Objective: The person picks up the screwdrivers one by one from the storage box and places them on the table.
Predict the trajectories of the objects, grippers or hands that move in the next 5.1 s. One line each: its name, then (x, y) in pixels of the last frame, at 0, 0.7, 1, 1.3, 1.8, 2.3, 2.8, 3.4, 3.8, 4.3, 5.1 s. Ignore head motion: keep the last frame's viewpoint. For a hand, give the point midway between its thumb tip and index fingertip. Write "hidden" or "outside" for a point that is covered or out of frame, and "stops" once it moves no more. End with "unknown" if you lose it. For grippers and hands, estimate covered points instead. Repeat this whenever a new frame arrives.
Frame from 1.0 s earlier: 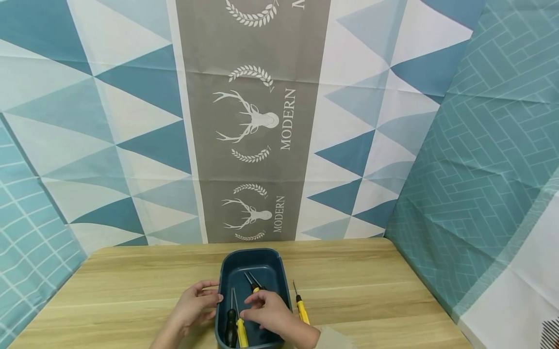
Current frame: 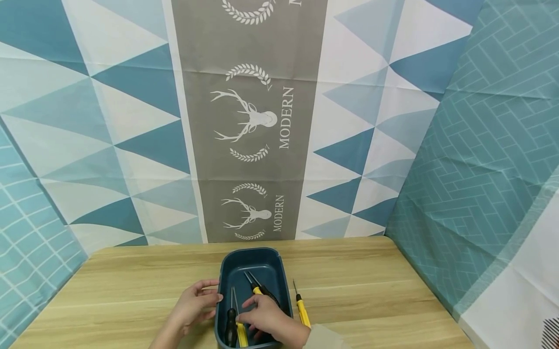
long yellow-handled screwdriver: (240, 325) (240, 325) (240, 325) (240, 325) (240, 324) (240, 324) (241, 323) (245, 320) (246, 319) (247, 315) (250, 312)
right hand: (232, 318) (231, 321) (231, 322) (231, 326) (232, 329) (232, 333) (233, 334) (237, 329) (238, 329) (239, 324) (242, 319)

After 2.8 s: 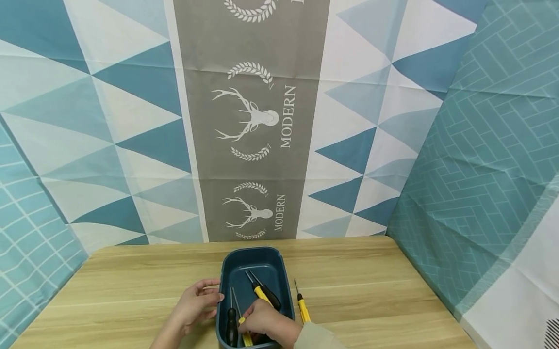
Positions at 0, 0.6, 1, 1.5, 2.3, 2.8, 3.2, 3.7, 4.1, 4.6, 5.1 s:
long yellow-handled screwdriver: (243, 323) (247, 320) (247, 319) (249, 315) (251, 311) (253, 310) (254, 307) (257, 306) (258, 306) (261, 305) (264, 303)
right hand: (235, 333) (238, 329) (240, 328) (241, 324) (243, 318) (244, 316) (244, 315) (248, 313) (249, 312) (253, 312) (255, 309)

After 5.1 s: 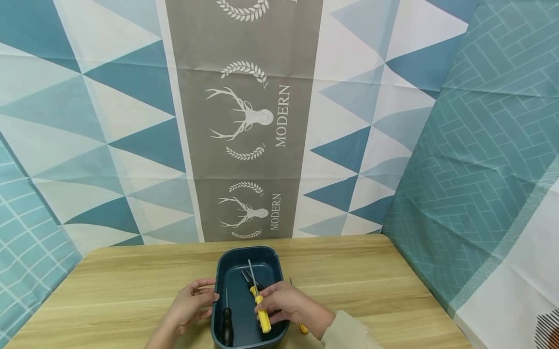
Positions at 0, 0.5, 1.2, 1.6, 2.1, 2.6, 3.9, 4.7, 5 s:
long yellow-handled screwdriver: (259, 302) (265, 297) (274, 295) (278, 294) (282, 293) (285, 292) (294, 292) (299, 291) (301, 291)
right hand: (250, 309) (256, 304) (266, 300) (269, 298) (274, 296) (278, 295) (286, 295) (292, 294) (295, 295)

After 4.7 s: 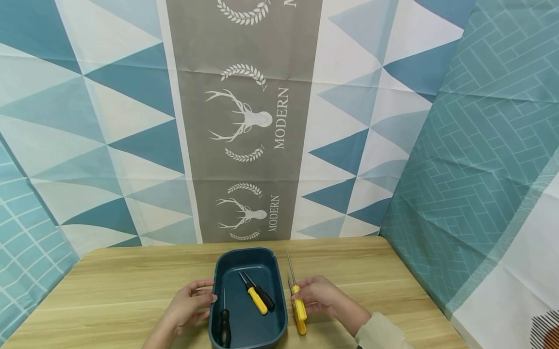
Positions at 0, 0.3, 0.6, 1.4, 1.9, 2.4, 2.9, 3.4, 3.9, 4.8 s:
long yellow-handled screwdriver: (297, 292) (299, 292) (302, 292) (307, 296) (309, 298) (310, 300) stops
right hand: (290, 295) (292, 296) (295, 296) (301, 299) (301, 302) (303, 304) (305, 306) stops

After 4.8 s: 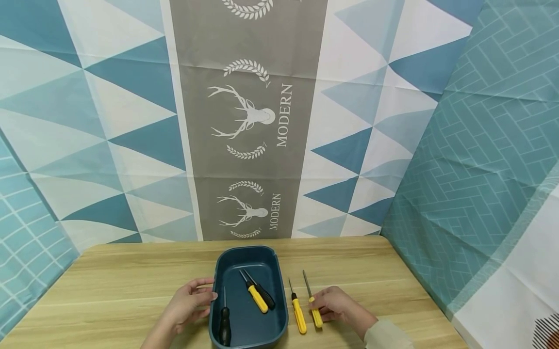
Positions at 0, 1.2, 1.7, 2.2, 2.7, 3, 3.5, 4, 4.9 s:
right hand: (306, 308) (304, 310) (304, 311) (305, 312) (306, 311) (307, 305) (306, 293) (307, 282) (295, 280)

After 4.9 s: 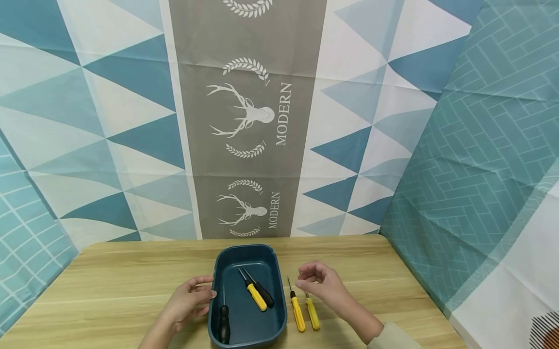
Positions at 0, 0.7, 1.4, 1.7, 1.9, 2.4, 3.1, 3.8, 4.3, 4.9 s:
right hand: (294, 279) (285, 284) (275, 290) (271, 293) (268, 294) (261, 295) (249, 299) (240, 304) (235, 305) (226, 308)

